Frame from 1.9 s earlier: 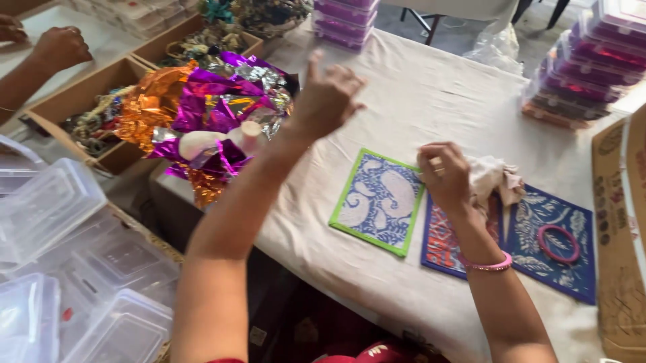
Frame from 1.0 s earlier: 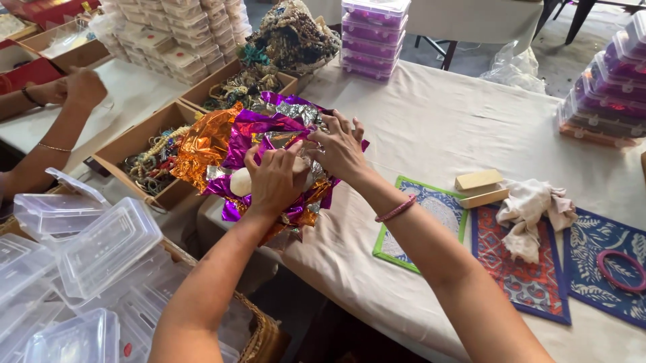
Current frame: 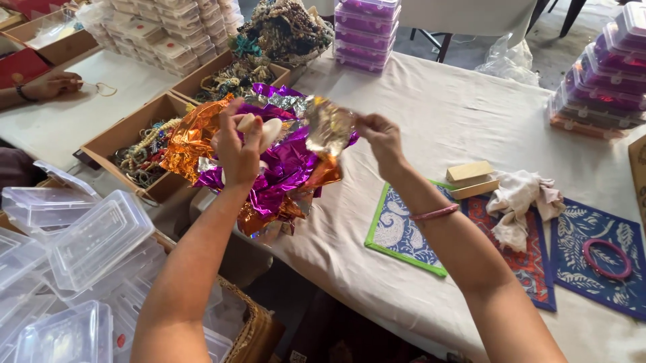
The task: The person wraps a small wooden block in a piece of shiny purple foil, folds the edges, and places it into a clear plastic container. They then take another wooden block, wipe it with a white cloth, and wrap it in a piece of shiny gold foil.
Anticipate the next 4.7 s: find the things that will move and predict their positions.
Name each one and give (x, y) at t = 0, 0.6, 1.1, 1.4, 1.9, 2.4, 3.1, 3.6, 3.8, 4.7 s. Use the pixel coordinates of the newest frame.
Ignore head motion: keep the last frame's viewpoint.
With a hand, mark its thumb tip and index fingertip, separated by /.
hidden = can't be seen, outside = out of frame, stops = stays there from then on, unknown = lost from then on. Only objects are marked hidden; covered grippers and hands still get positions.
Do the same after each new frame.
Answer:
gold foil sheet with silver back: (327, 136) (434, 162) (470, 167) (444, 169) (473, 154) (482, 173) (467, 170) (481, 171) (486, 167) (469, 169)
pair of small wooden blocks: (471, 179) (471, 179) (488, 184) (487, 190) (499, 173) (469, 192) (477, 210) (474, 208) (477, 203) (481, 191)
white oval stone: (245, 125) (263, 183) stops
round white stone with knob: (268, 133) (308, 174) stops
left hand: (258, 119)/(234, 97) (408, 201)/(398, 144) (451, 165)/(451, 162) (428, 171)/(429, 162) (465, 192)/(462, 172) (432, 182)/(431, 158) (474, 229)/(475, 196) (457, 224)/(462, 202) (461, 219)/(464, 200) (467, 216)/(458, 215)
right hand: (358, 124)/(356, 123) (458, 149)/(462, 151) (473, 205)/(488, 159) (469, 204)/(490, 173) (476, 185)/(514, 158) (451, 205)/(469, 174) (480, 180)/(489, 176) (495, 179)/(508, 174) (508, 172)/(525, 166) (466, 200)/(488, 182)

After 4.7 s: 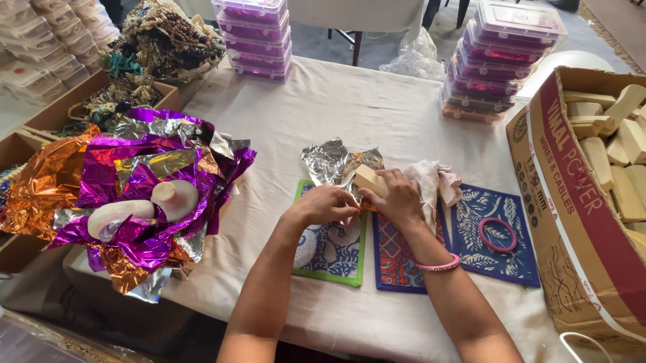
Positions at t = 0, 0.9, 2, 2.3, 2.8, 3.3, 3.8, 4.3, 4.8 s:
gold foil sheet with silver back: (341, 166) (336, 175) (352, 193) (356, 203) (353, 181) (353, 181) (353, 181) (353, 172) (352, 170)
pair of small wooden blocks: (370, 183) (367, 179) (365, 182) (370, 176) (356, 187) (360, 194) (353, 191) (361, 195) (360, 190)
left hand: (357, 209)/(353, 209) (380, 210)/(351, 181) (361, 218)/(337, 200) (359, 227)/(347, 172) (357, 204)/(340, 165) (357, 209)/(353, 178) (349, 202)/(348, 181) (353, 201)/(353, 187) (352, 195)/(351, 193)
right hand: (360, 193)/(377, 173) (358, 189)/(370, 171) (358, 191)/(371, 168) (360, 187)/(378, 164) (359, 191)/(366, 183) (360, 199)/(363, 186) (354, 215)/(369, 194) (372, 217)/(374, 212) (367, 213)/(371, 192)

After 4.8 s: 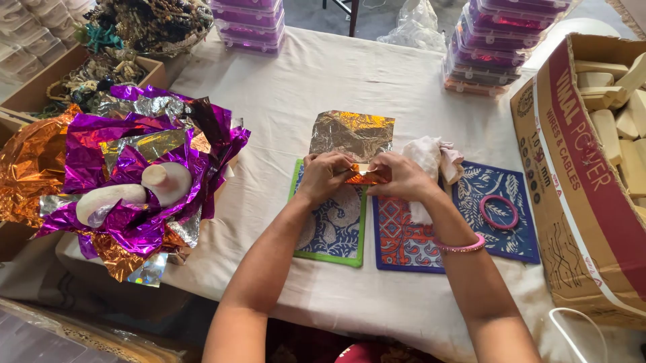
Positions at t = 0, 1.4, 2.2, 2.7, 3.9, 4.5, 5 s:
gold foil sheet with silver back: (354, 147) (352, 155) (351, 158) (353, 171) (352, 175) (356, 173) (357, 170)
left hand: (353, 173)/(353, 172) (351, 158)/(344, 155) (343, 185)/(349, 167) (347, 198)/(346, 179) (345, 195)/(344, 177) (352, 188)/(346, 180) (347, 181)/(345, 172)
right hand: (369, 193)/(374, 171) (353, 182)/(354, 164) (354, 184)/(358, 163) (358, 199)/(359, 177) (355, 200)/(360, 184) (358, 196)/(361, 180) (356, 189)/(360, 181)

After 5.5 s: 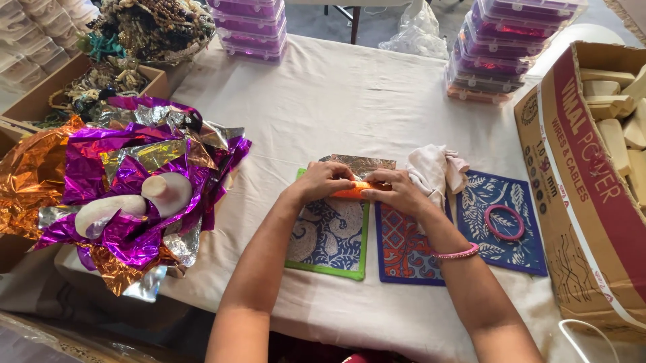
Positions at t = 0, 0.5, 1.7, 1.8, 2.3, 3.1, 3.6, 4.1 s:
gold foil sheet with silver back: (357, 178) (355, 179) (364, 178) (363, 180) (365, 184) (355, 186) (354, 187) (344, 173)
left hand: (353, 186)/(353, 182) (351, 176)/(349, 180) (353, 196)/(353, 174) (353, 198)/(352, 178) (357, 192)/(350, 181) (354, 187)/(350, 179) (355, 186)/(349, 181) (321, 164)/(322, 157)
right hand: (363, 194)/(364, 183) (361, 183)/(364, 177) (376, 160)/(391, 148) (372, 171)/(380, 166) (366, 179)/(374, 166) (363, 189)/(361, 174) (355, 203)/(355, 176) (363, 188)/(366, 169)

